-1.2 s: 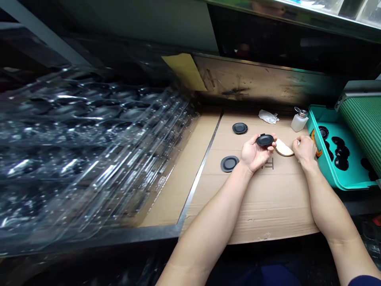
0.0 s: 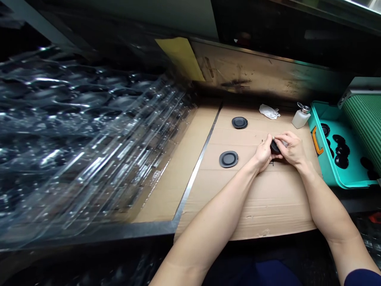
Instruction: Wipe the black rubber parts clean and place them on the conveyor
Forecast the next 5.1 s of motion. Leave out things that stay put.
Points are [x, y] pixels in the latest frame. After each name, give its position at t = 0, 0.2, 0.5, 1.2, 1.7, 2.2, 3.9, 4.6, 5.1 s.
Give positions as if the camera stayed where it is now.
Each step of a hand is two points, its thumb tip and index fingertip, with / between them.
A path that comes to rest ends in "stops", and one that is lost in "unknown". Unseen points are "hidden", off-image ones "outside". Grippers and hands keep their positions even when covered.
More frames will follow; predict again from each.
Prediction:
black oval rubber part: [276, 146] [274, 144] [263, 136] [278, 143] [266, 151] [263, 142] outside outside hidden
black oval rubber part: hidden hidden hidden hidden hidden hidden hidden [319, 147] [259, 141]
small twisted white cloth: hidden [281, 140] [297, 136] hidden hidden hidden hidden hidden [300, 148]
left hand: [270, 131]/[280, 141] [266, 128]/[280, 139] [254, 123]/[273, 131] [288, 150]/[273, 122] [268, 140]/[263, 141] [267, 147]/[265, 133] [336, 168]/[338, 163] [322, 155]/[326, 138] [253, 134]/[264, 128]
right hand: [278, 139]/[273, 139] [285, 136]/[282, 136] [296, 134]/[294, 133] [295, 137]/[294, 137] stops

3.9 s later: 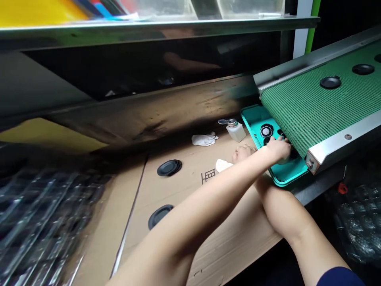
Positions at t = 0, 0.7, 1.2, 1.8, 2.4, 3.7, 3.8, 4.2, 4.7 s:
black oval rubber part: hidden [232, 159] [188, 176] [187, 171] [195, 175] [201, 174] [200, 174] [199, 173] [200, 177]
cream half-round sponge: [223, 165] [223, 165] [217, 168] [177, 181] [176, 182] [179, 181] [174, 181] [162, 197] [164, 195]
left hand: [289, 159]/[291, 151] [236, 167]/[239, 145] [172, 175]/[190, 159] [181, 169]/[182, 160] [182, 172]/[191, 160] [185, 166]/[198, 158] [187, 166]/[198, 158] [190, 166]/[198, 162] [192, 166]/[200, 162]

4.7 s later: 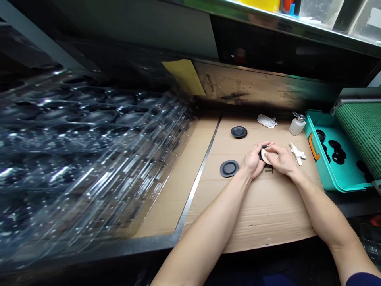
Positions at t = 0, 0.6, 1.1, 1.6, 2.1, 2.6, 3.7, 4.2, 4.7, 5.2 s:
black oval rubber part: [264, 153] [264, 150] [264, 150] [263, 150] [260, 150] [258, 146] hidden [267, 159] stops
cream half-round sponge: [266, 156] [270, 141] [270, 142] [265, 146] [276, 151] [274, 148] stops
small twisted white cloth: [297, 153] [297, 153] [297, 153] [297, 153] [297, 153] [294, 145] [275, 154] stops
right hand: [268, 152]/[266, 149] [267, 147]/[268, 142] [266, 147]/[271, 142] [264, 147]/[268, 140] [278, 144]/[280, 143] [296, 147]/[294, 146] [271, 151]/[268, 152] stops

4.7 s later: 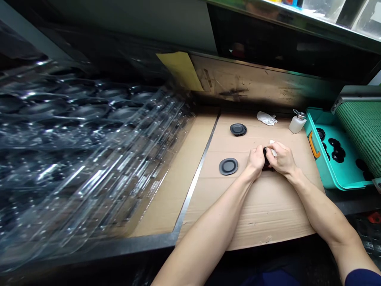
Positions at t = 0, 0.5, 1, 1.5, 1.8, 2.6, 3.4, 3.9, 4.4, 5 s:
black oval rubber part: [266, 156] [266, 156] [265, 156] [264, 155] [260, 150] [258, 145] [257, 147] [258, 148] [260, 148] [257, 146]
cream half-round sponge: [272, 143] [272, 143] [272, 143] [272, 143] [272, 143] [272, 143] [272, 143] [274, 149] [275, 148] [261, 153]
small twisted white cloth: [274, 153] [272, 152] [272, 153] [279, 152] [290, 145] [292, 147] [297, 152] [301, 156] stops
right hand: [268, 149]/[266, 151] [268, 148]/[266, 149] [268, 149]/[265, 150] [271, 146]/[269, 146] [284, 141]/[281, 141] [291, 145]/[290, 145] [292, 145]/[291, 146] [274, 152]/[273, 146] [270, 150]/[269, 142] [261, 158]/[255, 154]

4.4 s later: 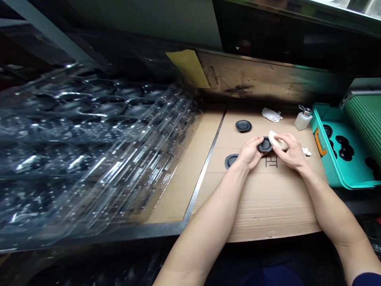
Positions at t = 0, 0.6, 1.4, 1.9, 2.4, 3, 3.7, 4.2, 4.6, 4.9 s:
cream half-round sponge: [276, 141] [262, 146] [265, 149] [274, 142] [270, 155] [272, 142] [285, 140] [282, 148] [280, 150] [278, 152]
left hand: [265, 138]/[264, 138] [258, 133]/[267, 136] [262, 135]/[275, 137] [263, 137]/[273, 139] [266, 136]/[276, 141] [262, 138]/[273, 139] [259, 136]/[272, 135] [281, 149]/[268, 132] [279, 149]/[267, 131] [267, 132]/[269, 140]
right hand: [275, 147]/[274, 139] [266, 154]/[261, 150] [265, 153]/[266, 145] [271, 147]/[271, 143] [271, 150]/[270, 152] [272, 143]/[275, 139] [285, 138]/[288, 134] [278, 146]/[278, 141] [279, 148]/[276, 149] [288, 139]/[288, 142]

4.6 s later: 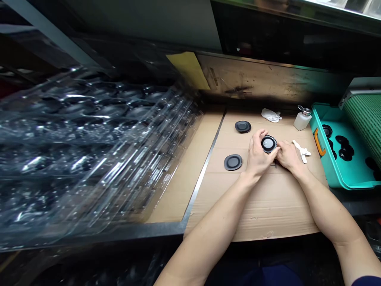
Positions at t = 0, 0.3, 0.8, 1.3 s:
left hand: [278, 149]/[265, 131] [265, 133]/[268, 140] [250, 132]/[268, 137] [255, 137]/[268, 138]
right hand: [278, 148]/[275, 149] [286, 139]/[287, 142] [291, 140]/[291, 143] [291, 142]/[291, 143]

